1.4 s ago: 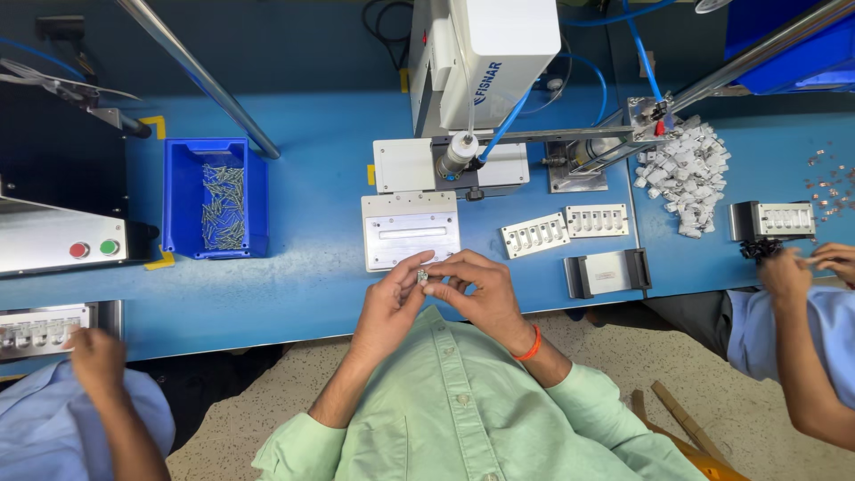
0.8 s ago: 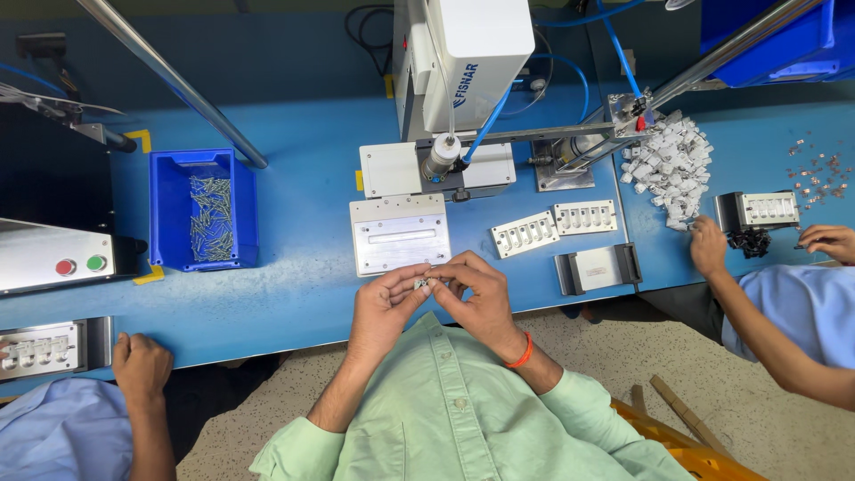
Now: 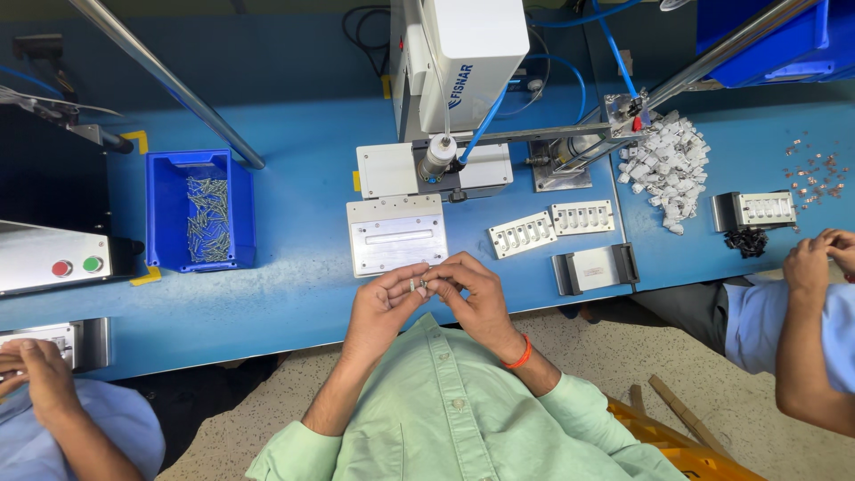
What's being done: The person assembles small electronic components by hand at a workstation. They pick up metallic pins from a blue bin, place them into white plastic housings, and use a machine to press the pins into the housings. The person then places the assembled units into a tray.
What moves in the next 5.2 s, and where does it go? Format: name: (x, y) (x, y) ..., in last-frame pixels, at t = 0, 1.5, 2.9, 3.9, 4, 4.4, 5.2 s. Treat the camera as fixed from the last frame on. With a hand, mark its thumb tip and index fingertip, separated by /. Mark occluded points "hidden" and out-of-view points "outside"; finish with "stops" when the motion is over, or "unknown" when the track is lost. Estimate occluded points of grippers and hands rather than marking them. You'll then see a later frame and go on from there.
left hand: (423, 291)/(426, 265) (417, 284)/(425, 271) (400, 274)/(425, 265) (403, 280)/(414, 271) (404, 279)/(416, 272) (405, 277)/(418, 271) (402, 267)/(414, 255)
right hand: (432, 283)/(426, 275) (426, 282)/(432, 277) (427, 280)/(428, 270) (416, 286)/(420, 272) (415, 289)/(421, 275) (415, 292)/(416, 269) (412, 285)/(419, 274)

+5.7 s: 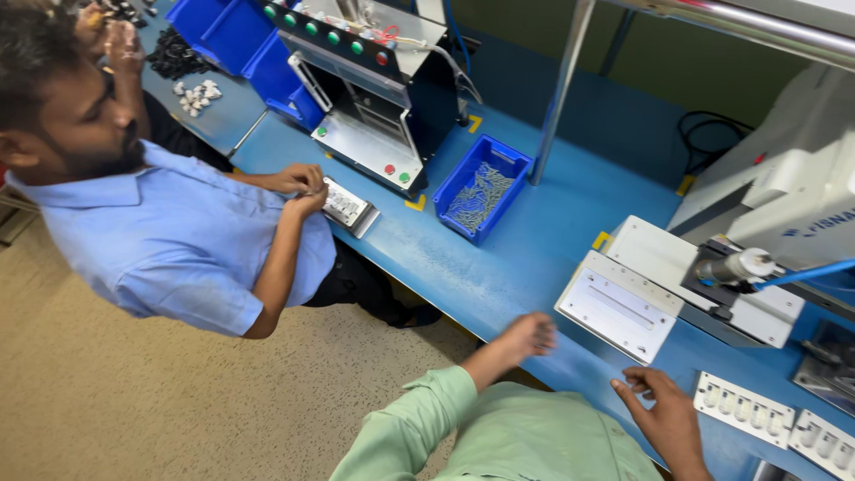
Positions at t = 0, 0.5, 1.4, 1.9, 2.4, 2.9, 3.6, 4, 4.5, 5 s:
five-slot metal tray loaded with white housings: outside outside outside outside outside outside (674, 325) (638, 311) (659, 318) (658, 309)
left hand: (552, 314)/(554, 326) (508, 304)/(493, 319) (507, 289)/(498, 308) unknown
right hand: (614, 386)/(627, 375) (648, 403)/(658, 429) (628, 423)/(640, 437) (611, 412)/(620, 424) (664, 440)/(677, 445) outside (616, 347)/(641, 304) (583, 331)/(604, 286) (639, 332)/(666, 313) (759, 238)/(796, 203)

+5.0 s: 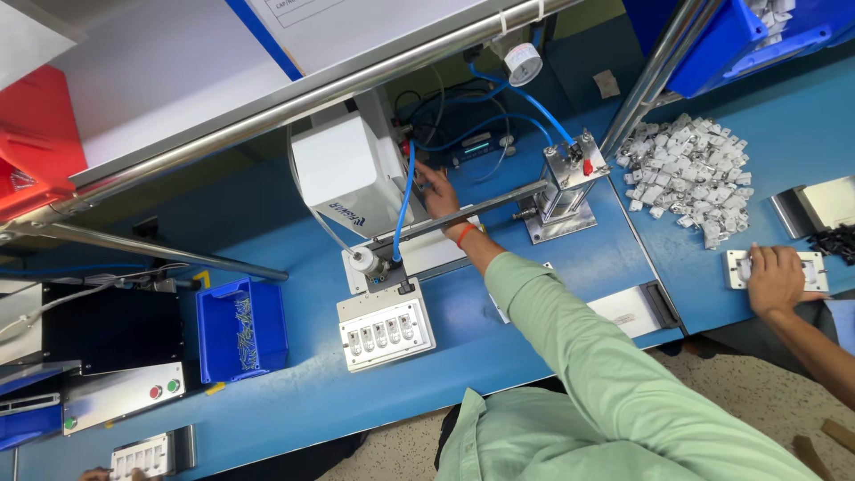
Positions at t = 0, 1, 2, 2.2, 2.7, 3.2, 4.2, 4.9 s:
bunch of small metal pins: hidden hidden (368, 407) (366, 398) (397, 391) (406, 385) (413, 359) (393, 368)
empty five-slot metal tray: (521, 293) (593, 255) (566, 264) stops
empty five-slot metal tray: (139, 458) (139, 458) (457, 339) (513, 296) (483, 299) stops
left hand: (351, 413)/(353, 430) (395, 439)/(401, 458) (366, 402)/(377, 395) (368, 394)/(381, 386) (397, 390)/(407, 385) (418, 388)/(428, 385) (395, 353)/(417, 345) (390, 356)/(410, 349)
right hand: (424, 188)/(410, 154) (535, 286)/(534, 272) (491, 337)/(492, 319) (540, 308)/(546, 283) (422, 394)/(421, 382) (409, 391)/(404, 381) (449, 347)/(447, 341) (439, 309)/(440, 300)

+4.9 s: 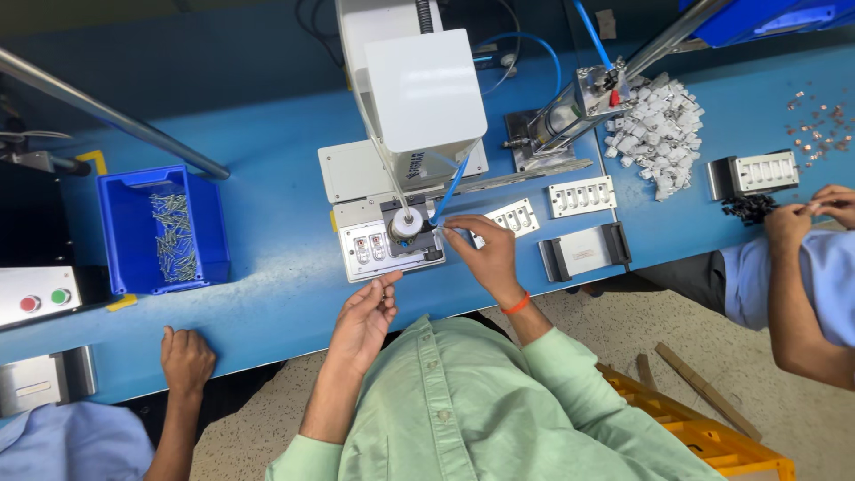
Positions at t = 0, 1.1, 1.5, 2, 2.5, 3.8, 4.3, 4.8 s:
bunch of small metal pins: (379, 294) (377, 298) (378, 294) (382, 297) (384, 303) (380, 296) (386, 293) (397, 300)
left hand: (378, 281)/(397, 275) (378, 294)/(389, 280) (380, 295)/(389, 281) (381, 295)/(390, 288) (397, 299)/(404, 287) (389, 285)/(390, 275) (380, 290)/(386, 282) (393, 297)/(401, 284)
right hand: (447, 233)/(448, 223) (438, 227)/(442, 225) (439, 227)/(441, 222) (452, 224)/(449, 218) (431, 255)/(430, 243) (438, 273)/(434, 268) (452, 227)/(451, 222) (411, 303)/(404, 288)

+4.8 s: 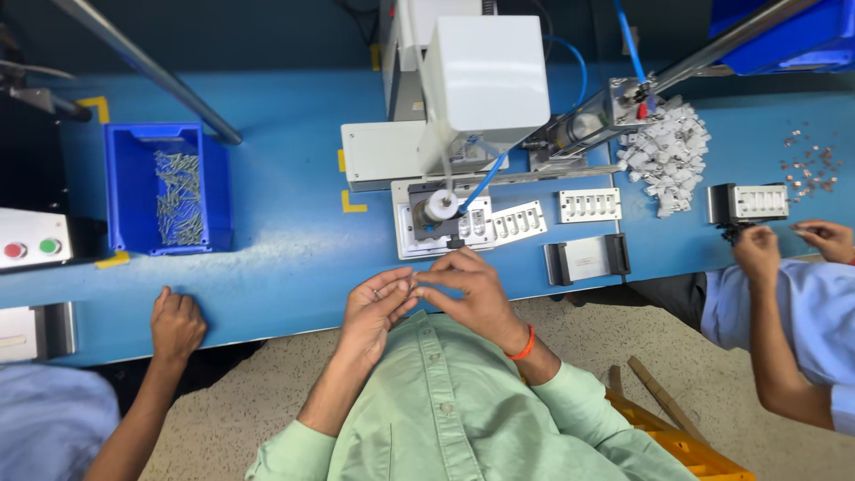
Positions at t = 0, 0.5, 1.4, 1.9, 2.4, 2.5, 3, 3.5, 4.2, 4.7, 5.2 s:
bunch of small metal pins: (409, 286) (388, 290) (378, 287) (377, 269) (363, 294) (361, 293) (361, 287) (362, 284) stops
left hand: (403, 282)/(410, 271) (382, 279)/(398, 268) (369, 280)/(374, 278) (368, 271)/(380, 265) (363, 294)/(368, 277) (363, 293)/(365, 276) (362, 286)/(366, 273) (362, 286)/(359, 273) stops
right hand: (427, 289)/(423, 273) (417, 279)/(412, 267) (382, 263)/(387, 250) (384, 272)/(381, 262) (378, 237)/(379, 233) (375, 236)/(376, 231) (379, 237)/(378, 231) (387, 232)/(385, 225) (376, 239)/(375, 232) (379, 234)/(379, 228) (369, 239)/(367, 230)

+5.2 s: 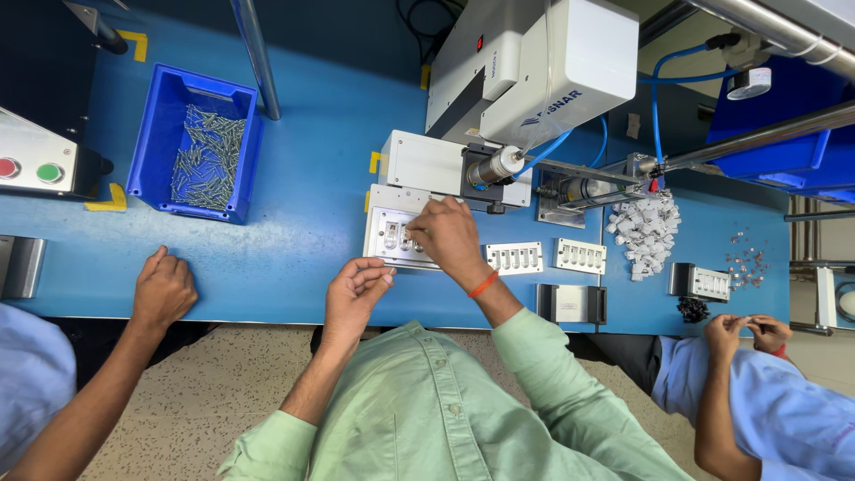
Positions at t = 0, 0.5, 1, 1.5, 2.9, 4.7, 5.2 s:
bunch of small metal pins: (386, 275) (401, 272) (398, 231) (396, 231) hidden hidden hidden
five-slot metal tray loaded with white housings: (414, 238) (414, 238) (414, 238) (414, 238) (345, 245) (210, 197) (210, 197)
left hand: (388, 279)/(384, 266) (396, 277)/(388, 256) (353, 279)/(353, 267) (358, 278)/(359, 268) (348, 255)/(341, 234) (331, 263)/(335, 267) (336, 276)/(338, 278)
right hand: (409, 237)/(409, 228) (411, 271)/(409, 261) (400, 232)/(401, 224) (403, 233)/(401, 224) (356, 274)/(354, 214) (436, 292)/(441, 308) (438, 289)/(443, 307)

